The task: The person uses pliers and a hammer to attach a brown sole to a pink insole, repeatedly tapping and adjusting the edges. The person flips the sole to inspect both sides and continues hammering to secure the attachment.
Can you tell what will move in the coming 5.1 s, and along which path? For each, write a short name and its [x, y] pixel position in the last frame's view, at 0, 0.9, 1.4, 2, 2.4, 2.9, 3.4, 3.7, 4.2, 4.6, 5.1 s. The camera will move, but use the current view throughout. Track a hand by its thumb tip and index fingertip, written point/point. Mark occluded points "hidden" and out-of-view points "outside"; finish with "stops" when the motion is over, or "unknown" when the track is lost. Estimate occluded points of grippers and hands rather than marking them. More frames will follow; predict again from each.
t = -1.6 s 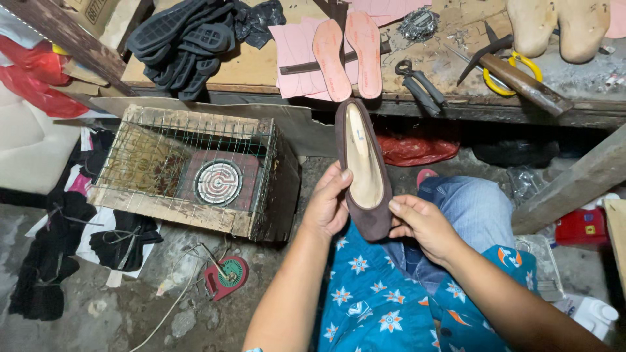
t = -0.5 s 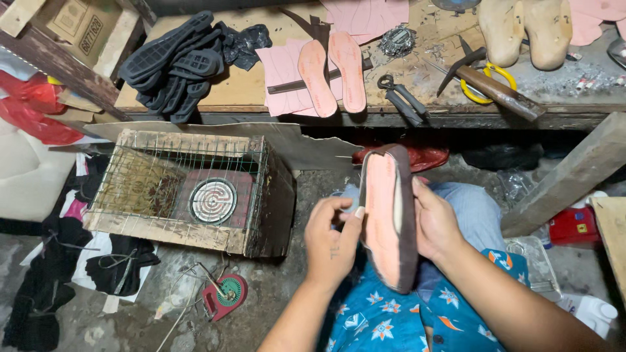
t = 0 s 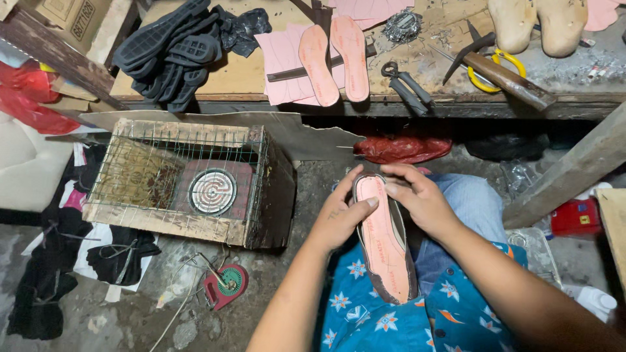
brown shoe on wooden last with pink insole: [384, 238] [385, 240] [382, 238] [378, 240] [356, 191] [397, 198] [405, 197] [405, 199] [406, 191] [408, 196] [402, 197]
gray-handled pincer pliers: [405, 86] [405, 86] [405, 86] [405, 86] [402, 83] [486, 98] [409, 239] [401, 240] [389, 226] [392, 234] [394, 238]
left hand: [374, 204]/[363, 169] [364, 190]/[366, 182] [359, 192]/[348, 180] [373, 203]/[352, 175] [338, 185]/[316, 158] [370, 206]/[348, 186] [366, 217]/[367, 195] [367, 227]/[372, 208] [368, 214]/[368, 197] [365, 224]/[371, 201] [365, 228]/[366, 193]
right hand: [387, 185]/[379, 169] [368, 177]/[368, 178] [377, 185]/[376, 180] [370, 177]/[372, 182] [405, 104]/[417, 95] [472, 142]/[470, 116] [401, 249]/[385, 232] [391, 253]/[388, 234] [385, 233]/[388, 216] [396, 251]/[406, 239] [386, 254]/[387, 245]

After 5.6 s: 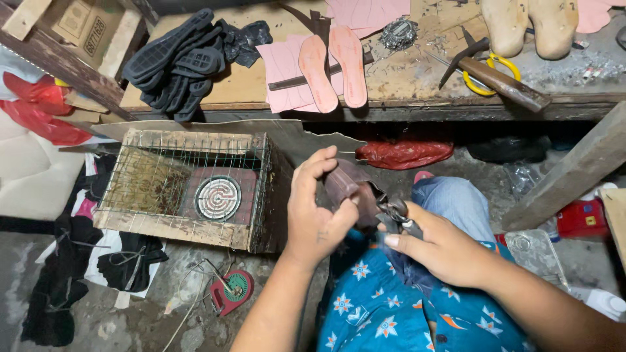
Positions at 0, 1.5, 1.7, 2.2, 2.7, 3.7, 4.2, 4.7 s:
brown shoe on wooden last with pink insole: [354, 196] [357, 172] [359, 174] [364, 181] [380, 244] [398, 223] [387, 207] [413, 180]
gray-handled pincer pliers: [400, 221] [394, 193] [406, 156] [415, 162] [425, 214] [457, 237] [439, 223] [453, 228]
left hand: [347, 199]/[331, 162] [348, 152]/[334, 114] [343, 148]/[337, 117] [359, 185]/[340, 134] [395, 269]/[363, 204] [410, 238]/[367, 186] [395, 230]/[351, 178] [404, 192]/[397, 157]
right hand: [390, 240]/[376, 217] [390, 198]/[395, 189] [385, 174]/[397, 158] [395, 174]/[399, 149] [409, 239]/[403, 213] [434, 241]/[439, 219] [423, 219]/[423, 203] [445, 247]/[439, 219]

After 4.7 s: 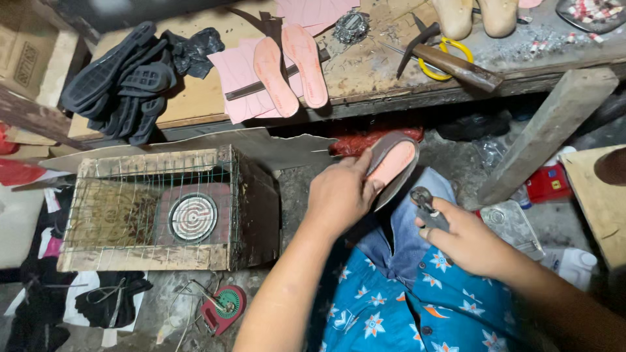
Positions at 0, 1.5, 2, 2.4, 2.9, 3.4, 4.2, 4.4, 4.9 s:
brown shoe on wooden last with pink insole: [385, 172] [390, 195] [395, 195] [395, 196] [377, 177] [380, 195] [385, 192] [385, 192] [385, 187]
gray-handled pincer pliers: [429, 214] [413, 212] [412, 218] [421, 227] [419, 220] [378, 230] [379, 228] [375, 227] [394, 213]
left hand: [378, 186]/[366, 152] [388, 210]/[383, 182] [395, 193]/[382, 192] [397, 206]/[387, 180] [352, 175]/[324, 147] [340, 224]/[339, 200] [347, 223]/[348, 201] [350, 225]/[348, 197] [358, 213]/[352, 186]
right hand: [425, 233]/[416, 206] [425, 227]/[427, 214] [421, 234]/[425, 218] [424, 244]/[417, 214] [411, 236]/[401, 214] [380, 250]/[366, 218] [389, 247]/[391, 230] [384, 246]/[392, 233] [412, 225]/[409, 209]

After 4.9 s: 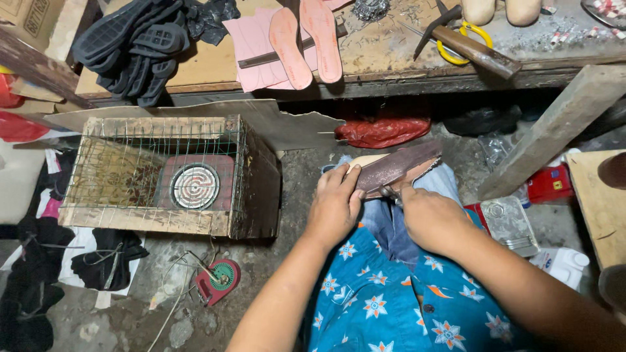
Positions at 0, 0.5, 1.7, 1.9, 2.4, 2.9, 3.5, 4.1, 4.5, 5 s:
brown shoe on wooden last with pink insole: [389, 170] [390, 169] [400, 168] [399, 166] [400, 169] [400, 170] stops
gray-handled pincer pliers: [395, 198] [392, 197] [414, 186] [416, 209] [417, 197] [417, 206] [418, 204] [422, 213] [423, 199] [420, 208]
left hand: [361, 193]/[357, 167] [370, 187]/[365, 160] [394, 179]/[387, 149] [391, 179]/[385, 150] [392, 185]/[387, 155] [388, 186]/[384, 157] [389, 190]/[386, 162] [387, 193]/[386, 162] [391, 187]/[386, 160] [398, 188]/[386, 162]
right hand: [413, 211]/[411, 195] [414, 213]/[415, 205] [430, 202]/[428, 182] [412, 214]/[402, 209] [410, 211]/[409, 195] [417, 214]/[397, 200] [418, 221]/[417, 195] [424, 220]/[405, 208] [422, 218]/[419, 178] [420, 218]/[402, 206]

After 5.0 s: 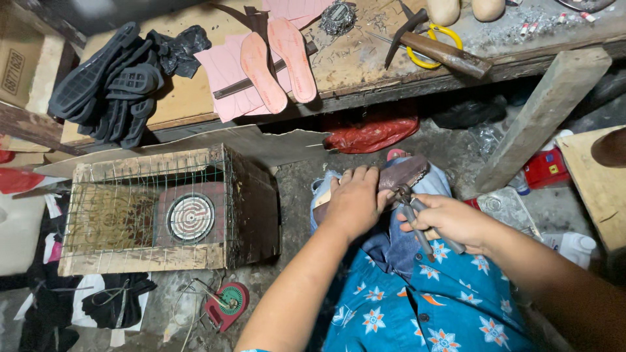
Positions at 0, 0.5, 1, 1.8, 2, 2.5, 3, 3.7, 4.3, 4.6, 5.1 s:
brown shoe on wooden last with pink insole: [388, 181] [393, 180] [393, 180] [394, 183] [391, 177] [391, 178] [388, 181] [388, 198] [387, 195] [386, 192] [385, 188]
gray-handled pincer pliers: [415, 213] [419, 208] [417, 200] [413, 199] [409, 194] [453, 254] stops
wooden-handled hammer: [437, 52] [437, 52] [437, 52] [437, 52] [437, 52] [437, 52] [433, 52] [457, 185] [434, 193] [408, 201] [400, 198]
left hand: [390, 196]/[375, 170] [392, 191]/[380, 165] [392, 189]/[379, 167] [391, 200]/[378, 163] [394, 187]/[376, 164] [401, 189]/[376, 167] [386, 204]/[371, 169] [393, 203]/[398, 187] [355, 231]/[346, 193] [351, 224]/[341, 197] [355, 221]/[345, 192]
right hand: [416, 223]/[398, 211] [417, 222]/[407, 195] [422, 215]/[423, 195] [433, 211]/[432, 206] [431, 209]/[429, 199] [435, 233]/[432, 198] [429, 68]/[450, 38] [451, 207]/[452, 201] [434, 213]/[434, 198] [411, 219]/[414, 201] [402, 219]/[412, 207]

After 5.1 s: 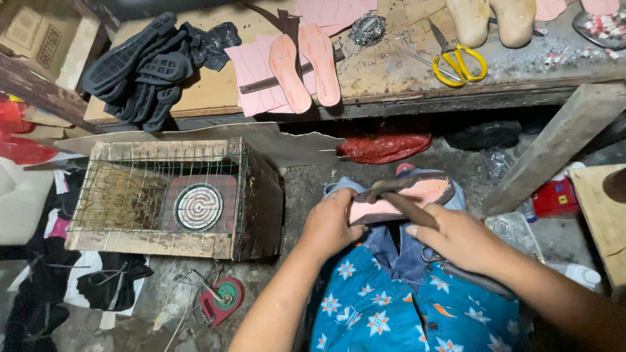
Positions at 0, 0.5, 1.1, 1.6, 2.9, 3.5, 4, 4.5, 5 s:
brown shoe on wooden last with pink insole: [396, 198] [418, 210] [366, 200] [383, 201] [384, 203] [387, 200] stops
gray-handled pincer pliers: [460, 272] [460, 272] [460, 272] [460, 272] [380, 235] [383, 231] [384, 230] [384, 226] [390, 219]
wooden-handled hammer: [411, 210] [439, 90] stops
left hand: [364, 228]/[356, 198] [419, 223]/[408, 170] [348, 195]/[344, 179] [363, 209]/[348, 195] [354, 226]/[360, 203] [363, 223]/[362, 200] [366, 222]/[362, 198] [368, 213]/[357, 194] [374, 207]/[359, 193]
right hand: [411, 231]/[421, 220] [433, 105]/[449, 79] [383, 201]/[382, 177] [407, 236]/[408, 213] [386, 249]/[392, 234] [396, 250]/[404, 236] [394, 247]/[400, 233] [397, 244]/[403, 231] [400, 235]/[405, 223]

